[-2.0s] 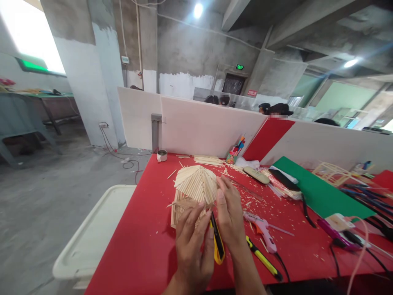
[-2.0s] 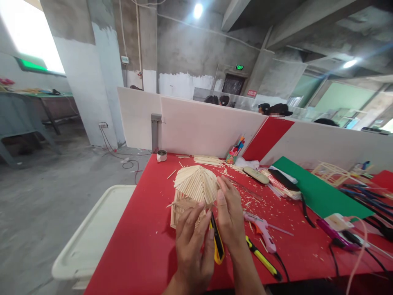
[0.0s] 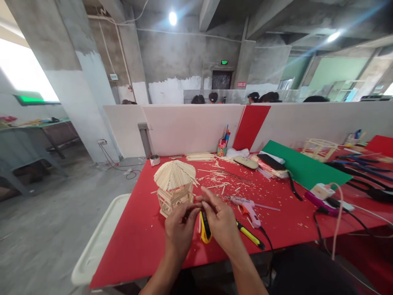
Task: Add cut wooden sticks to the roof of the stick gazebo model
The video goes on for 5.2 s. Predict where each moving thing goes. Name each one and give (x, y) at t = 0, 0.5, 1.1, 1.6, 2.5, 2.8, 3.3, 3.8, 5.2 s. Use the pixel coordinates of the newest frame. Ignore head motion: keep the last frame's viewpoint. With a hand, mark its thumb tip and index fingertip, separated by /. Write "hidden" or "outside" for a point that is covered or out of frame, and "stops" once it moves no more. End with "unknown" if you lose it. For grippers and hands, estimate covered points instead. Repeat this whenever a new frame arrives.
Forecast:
pink hot glue gun: (249, 208) (249, 208) (249, 208) (249, 208) (249, 208) (249, 208) (249, 208) hidden (195, 204)
left hand: (197, 208)/(198, 206) (198, 213)/(204, 214) (187, 222)/(191, 223) (179, 220)/(181, 218) (186, 217)/(189, 214) (187, 215)/(190, 213) (186, 213)/(186, 216) (188, 214)/(187, 230) (176, 215)/(177, 210)
right hand: (203, 203)/(199, 187) (205, 207)/(202, 191) (200, 210)/(194, 210) (187, 216)/(184, 202) (189, 210)/(184, 217) (192, 211)/(185, 217) (233, 206)/(231, 203) unknown

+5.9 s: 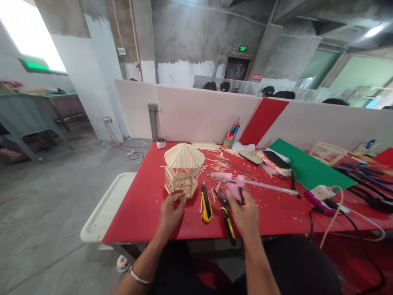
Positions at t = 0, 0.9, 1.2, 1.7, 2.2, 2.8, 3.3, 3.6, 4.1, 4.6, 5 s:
pink hot glue gun: (234, 184) (259, 196) stops
yellow and black utility knife: (206, 203) (206, 203) (206, 196) (211, 187) (214, 193) stops
left hand: (184, 199)/(186, 196) (178, 192)/(175, 188) (178, 193)/(174, 184) (176, 190)/(168, 179) (182, 188)/(179, 184) (177, 187)/(176, 186) (175, 187)/(171, 181) stops
right hand: (230, 191)/(233, 188) (227, 194)/(224, 191) (202, 207)/(201, 197) (202, 197)/(201, 191) (192, 198)/(194, 185) (193, 200)/(188, 191) (192, 200)/(187, 192) (190, 201)/(186, 196) (190, 201)/(185, 197) (194, 196)/(189, 195) (209, 184)/(205, 183)

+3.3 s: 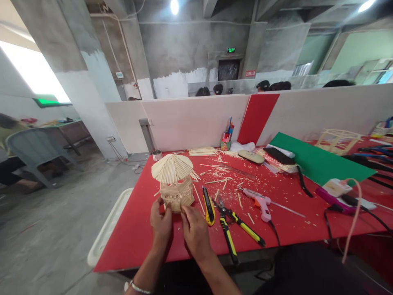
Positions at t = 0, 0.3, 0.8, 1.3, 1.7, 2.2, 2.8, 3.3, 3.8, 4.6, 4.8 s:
pink hot glue gun: (262, 202) (262, 202) (262, 202) (262, 202) (262, 202) (262, 202) (262, 202) (262, 202) (262, 202) (275, 184) (273, 182)
yellow and black utility knife: (208, 206) (208, 206) (208, 206) (208, 206) (208, 206) (208, 206) (208, 206) (206, 198) (208, 200) (217, 191) (219, 185)
yellow and black pliers: (230, 222) (230, 222) (230, 222) (230, 222) (230, 222) (230, 222) (230, 222) (230, 222) (236, 221) (242, 209) (243, 200)
left hand: (168, 203)/(164, 197) (167, 204)/(164, 198) (167, 205)/(164, 198) (165, 205)/(161, 198) (167, 205)/(163, 198) (171, 206)/(171, 204) (172, 207)/(173, 205) (169, 206)/(168, 207) (190, 215)/(192, 212) (244, 212)/(230, 193) (244, 202)/(231, 187)
right hand: (185, 216)/(181, 207) (182, 217)/(179, 212) (183, 218)/(179, 213) (187, 212)/(182, 211) (203, 195)/(200, 194) (192, 203)/(190, 203) (191, 203)/(189, 200) (204, 216)/(201, 205) (214, 217)/(209, 207) (276, 192)/(280, 185) (267, 187)/(271, 181)

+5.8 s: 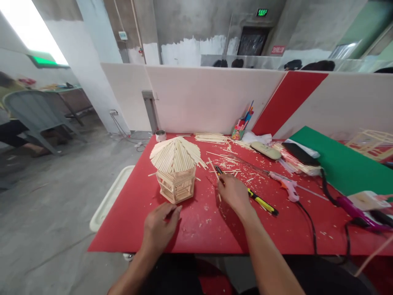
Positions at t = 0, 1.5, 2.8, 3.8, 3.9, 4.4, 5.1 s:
long wooden stick: (214, 170) (181, 223) (217, 212) (172, 220) (183, 229) (176, 221) (160, 223)
left hand: (179, 207)/(180, 215) (172, 205)/(200, 214) (214, 243)/(211, 208) (174, 213)/(181, 214) (179, 217)/(188, 219) (183, 218)/(185, 210) (183, 221)/(185, 216)
right hand: (221, 181)/(220, 183) (184, 225)/(175, 225) (227, 222)/(216, 213) (239, 224)/(236, 206) (217, 236)/(211, 215) (240, 223)/(235, 213) (199, 219)/(193, 223)

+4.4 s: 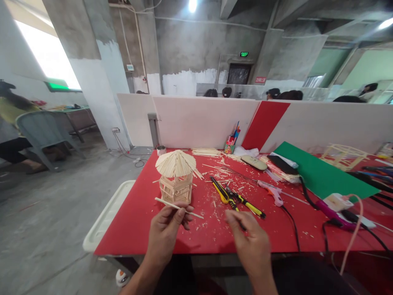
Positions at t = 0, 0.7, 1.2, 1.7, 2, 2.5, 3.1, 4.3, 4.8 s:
long wooden stick: (179, 208) (167, 212) (170, 210) (184, 211) (185, 209) (188, 202) stops
left hand: (184, 209)/(186, 205) (183, 212)/(185, 210) (182, 210)/(182, 207) (181, 204)/(181, 213) (183, 201)/(183, 211) (176, 192)/(179, 197) stops
right hand: (229, 216)/(226, 210) (196, 212)/(192, 218) (197, 207)/(194, 216) (192, 221)/(188, 215) (192, 222)/(186, 213) (193, 215)/(188, 209) (193, 212)/(187, 208) (191, 212)/(185, 206) (193, 212)/(187, 205)

